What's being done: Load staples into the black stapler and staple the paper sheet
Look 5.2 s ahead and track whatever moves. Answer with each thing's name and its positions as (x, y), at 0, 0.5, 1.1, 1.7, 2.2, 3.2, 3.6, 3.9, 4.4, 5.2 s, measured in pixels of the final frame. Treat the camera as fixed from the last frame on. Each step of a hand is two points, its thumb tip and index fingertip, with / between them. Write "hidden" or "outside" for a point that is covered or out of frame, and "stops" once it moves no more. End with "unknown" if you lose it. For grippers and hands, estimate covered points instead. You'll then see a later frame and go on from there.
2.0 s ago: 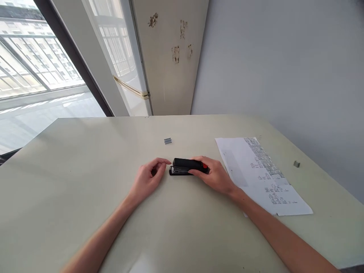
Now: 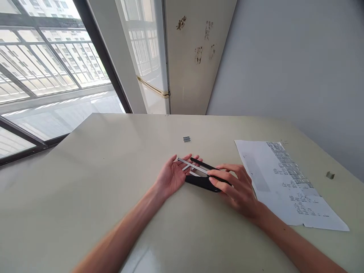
black stapler with orange button: (205, 177) (210, 171) (223, 162) (222, 161) (218, 161) (185, 145) stops
printed white paper sheet: (284, 184) (284, 184) (284, 184) (284, 184) (284, 184) (284, 184) (284, 184) (284, 184) (280, 179) (268, 186)
long silver staple strip: hidden hidden (187, 166) hidden hidden hidden (229, 177) (316, 171) (318, 176) (322, 183)
left hand: (179, 155)/(191, 156) (183, 153)/(197, 159) (187, 161)/(192, 162) (192, 165)/(188, 148) (202, 176)/(200, 155) (184, 158)/(196, 161) (198, 164)/(214, 172) (199, 162)/(210, 170) (189, 205)/(193, 207) (161, 215)/(167, 213)
right hand: (217, 180)/(209, 185) (223, 176)/(214, 180) (226, 167)/(229, 164) (219, 167)/(229, 164) (215, 166)/(224, 165) (197, 171)/(192, 170) (236, 181)/(229, 178) (319, 175)/(310, 173) (312, 197)/(307, 182) (292, 211)/(280, 190)

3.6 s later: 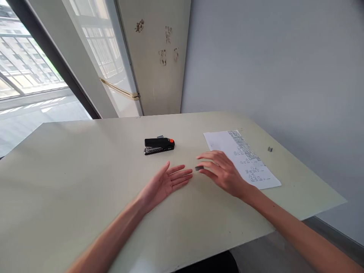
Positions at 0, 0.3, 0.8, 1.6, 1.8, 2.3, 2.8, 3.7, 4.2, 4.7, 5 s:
black stapler with orange button: (159, 145) (159, 145) (159, 145) (159, 145) (159, 145) (159, 145) (159, 145) (168, 148) (200, 164) (199, 169) (198, 169)
printed white paper sheet: (240, 158) (240, 158) (240, 163) (234, 172) (233, 180) (210, 207) (150, 220) (149, 219) (146, 216) stops
long silver staple strip: (199, 168) (261, 151) (263, 154) (267, 158) stops
left hand: (170, 161)/(186, 166) (171, 159)/(182, 165) (162, 200)/(168, 201) (135, 217)/(143, 214) (137, 216)/(144, 213) (139, 210)/(145, 209) (146, 191)/(145, 172) (141, 193)/(143, 177) (143, 176)/(145, 165) (161, 140)/(158, 139) (159, 140)/(160, 140)
right hand: (203, 169)/(197, 168) (262, 153)/(258, 153) (260, 171)/(256, 160) (250, 185)/(241, 171) (249, 193)/(240, 177) (230, 222)/(223, 198) (170, 244)/(168, 213) (174, 150)/(176, 144) (211, 166)/(209, 160) (213, 170)/(210, 164) (213, 171)/(209, 164)

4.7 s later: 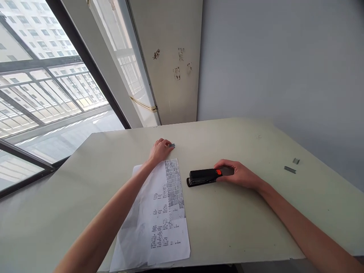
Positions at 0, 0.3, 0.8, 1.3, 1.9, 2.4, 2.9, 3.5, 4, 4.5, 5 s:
silver staple strip: (172, 146) (170, 147) (171, 151) (172, 158) hidden hidden (152, 189) (155, 187) (158, 183) (179, 182) (181, 183)
left hand: (173, 147)/(171, 146) (170, 147)/(172, 147) (173, 150)/(169, 152) (170, 159)/(174, 160) (193, 186)/(188, 179) (181, 185)/(178, 182) (158, 196)/(159, 183) (156, 189)/(158, 184) (159, 185)/(159, 183) (179, 184)/(179, 182) (181, 185)/(181, 182)
right hand: (217, 179)/(216, 173) (217, 180)/(215, 173) (217, 174)/(214, 172) (217, 167)/(212, 171) (214, 176)/(211, 170) stops

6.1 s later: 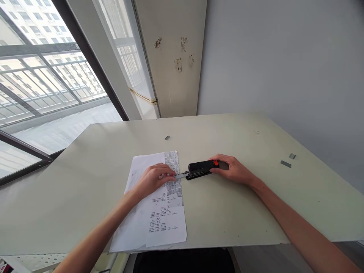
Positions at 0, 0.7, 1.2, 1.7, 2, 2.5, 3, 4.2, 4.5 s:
black stapler with orange button: (202, 168) (203, 167) (203, 167) (204, 174) (208, 186) (206, 191) (197, 195) stops
printed white paper sheet: (152, 199) (152, 199) (152, 199) (155, 197) (154, 201) (164, 200) (167, 198) stops
left hand: (177, 177)/(177, 177) (192, 169)/(187, 166) (174, 168)/(172, 165) (158, 252)/(163, 210) (140, 246)/(162, 225) (171, 271)/(179, 225) (190, 232)/(196, 204) (192, 231)/(198, 204) (192, 230)/(198, 203)
right hand: (211, 169)/(208, 165) (210, 168)/(208, 162) (211, 169)/(208, 163) (213, 176)/(210, 169) (217, 188)/(215, 180) (215, 179)/(209, 172) (174, 176)/(175, 170) (179, 175)/(179, 172) (179, 175)/(179, 171)

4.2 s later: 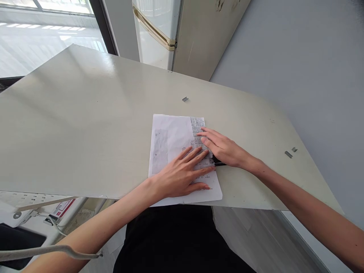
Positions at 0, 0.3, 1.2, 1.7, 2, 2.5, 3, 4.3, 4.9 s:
black stapler with orange button: (218, 161) (218, 160) (215, 160) (227, 155) (222, 158) (243, 162) (271, 161) (196, 118) (196, 117)
printed white paper sheet: (182, 158) (182, 157) (182, 157) (181, 158) (177, 158) (169, 159) (233, 152) (255, 144) (255, 144)
left hand: (210, 189)/(215, 168) (210, 189)/(216, 167) (210, 187)/(215, 167) (210, 185)/(216, 166) (202, 184)/(210, 166) (151, 175)/(158, 149) (216, 164)/(218, 143) (177, 115)/(179, 113) (156, 96)/(158, 97)
right hand: (203, 138)/(196, 136) (203, 138)/(196, 135) (201, 138)/(194, 136) (194, 140)/(190, 130) (221, 141)/(211, 134) (247, 168)/(246, 160) (279, 169)/(274, 161) (211, 111)/(199, 114) (204, 116)/(198, 118)

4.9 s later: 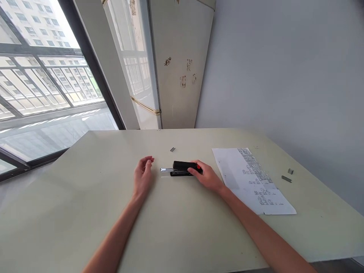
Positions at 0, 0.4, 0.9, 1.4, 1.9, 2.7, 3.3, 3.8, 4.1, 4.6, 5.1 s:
black stapler with orange button: (186, 168) (184, 168) (179, 177) (182, 175) (185, 169) (188, 168) (171, 153) stops
printed white paper sheet: (250, 179) (250, 179) (250, 179) (250, 179) (250, 179) (250, 179) (250, 179) (250, 179) (250, 179) (247, 178) (222, 205)
silver staple strip: hidden hidden hidden hidden hidden hidden (159, 180) (224, 178) (279, 177) (284, 180) (284, 180)
left hand: (150, 160)/(153, 159) (150, 159)/(163, 158) (157, 165)/(170, 162) (167, 166)/(174, 165) (162, 163)/(163, 167) (167, 168)/(168, 164) (156, 163)/(165, 164) (171, 165)/(181, 171) (174, 166)/(182, 172) (178, 169)/(183, 173) (193, 186)/(192, 180)
right hand: (191, 168)/(189, 168) (191, 175)/(186, 170) (186, 183)/(176, 187) (189, 179)/(180, 183) (199, 174)/(188, 173) (188, 171)/(191, 165) (165, 178)/(162, 166) (225, 182)/(224, 175) (277, 178)/(276, 171) (273, 207)/(271, 192) (255, 236)/(249, 209)

